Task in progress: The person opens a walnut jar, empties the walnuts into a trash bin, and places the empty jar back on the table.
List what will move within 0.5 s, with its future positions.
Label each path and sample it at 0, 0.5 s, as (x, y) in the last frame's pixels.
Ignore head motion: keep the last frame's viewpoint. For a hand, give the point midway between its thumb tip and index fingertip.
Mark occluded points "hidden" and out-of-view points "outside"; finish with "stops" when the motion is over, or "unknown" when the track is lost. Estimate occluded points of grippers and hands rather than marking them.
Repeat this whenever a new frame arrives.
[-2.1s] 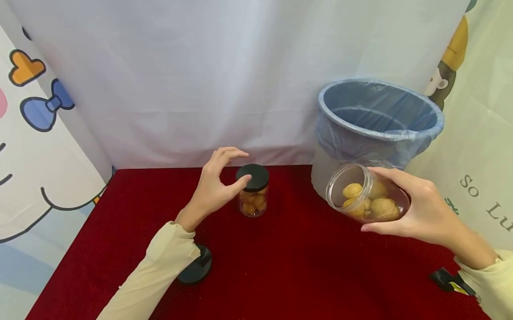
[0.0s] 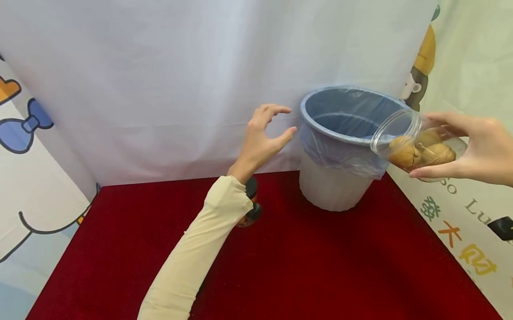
wide clear plastic jar: (417, 145) (431, 128)
bunch of large walnuts: (422, 150) (436, 133)
left hand: (289, 123) (309, 125)
right hand: (407, 148) (417, 127)

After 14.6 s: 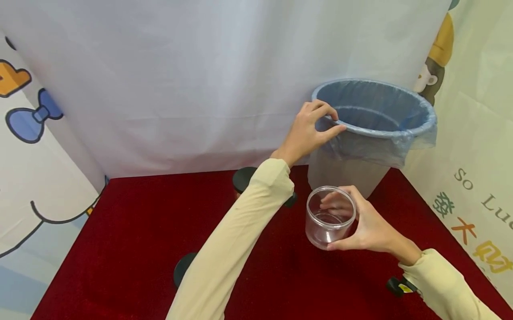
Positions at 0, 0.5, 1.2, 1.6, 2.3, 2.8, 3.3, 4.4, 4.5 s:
wide clear plastic jar: (329, 218) (320, 226) (309, 234) (303, 238) (289, 243) (287, 249) (285, 253) (282, 257) (281, 257)
right hand: (322, 217) (312, 224) (302, 231) (297, 235) (284, 240) (281, 246) (279, 249) (276, 254) (278, 254)

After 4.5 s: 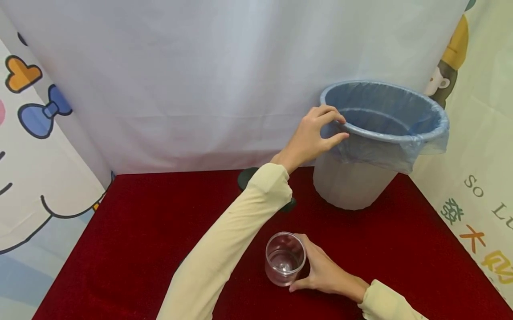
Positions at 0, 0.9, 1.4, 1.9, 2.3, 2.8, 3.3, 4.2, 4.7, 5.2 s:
black jar lid: (246, 177) (246, 177) (246, 177) (246, 177) (246, 177) (246, 177) (246, 177) (246, 177) (246, 177) (255, 182)
left hand: (338, 133) (316, 129) (302, 132) (291, 134) (280, 137) (269, 142) (255, 148) (246, 161) (243, 166) (242, 171)
right hand: (281, 256) (301, 224) (298, 211) (293, 204) unknown

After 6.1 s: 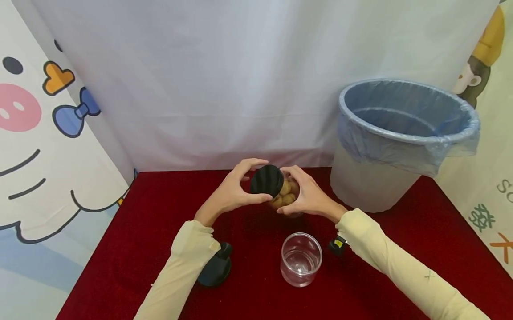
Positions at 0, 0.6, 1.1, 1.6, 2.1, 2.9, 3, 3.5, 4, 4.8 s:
black jar lid: (266, 181) (264, 185) (262, 189) (261, 189) (259, 187) (259, 193) stops
left hand: (265, 179) (266, 183) (265, 188) (263, 186) (261, 178) (261, 199) (261, 199) (261, 196) (260, 186) (260, 202)

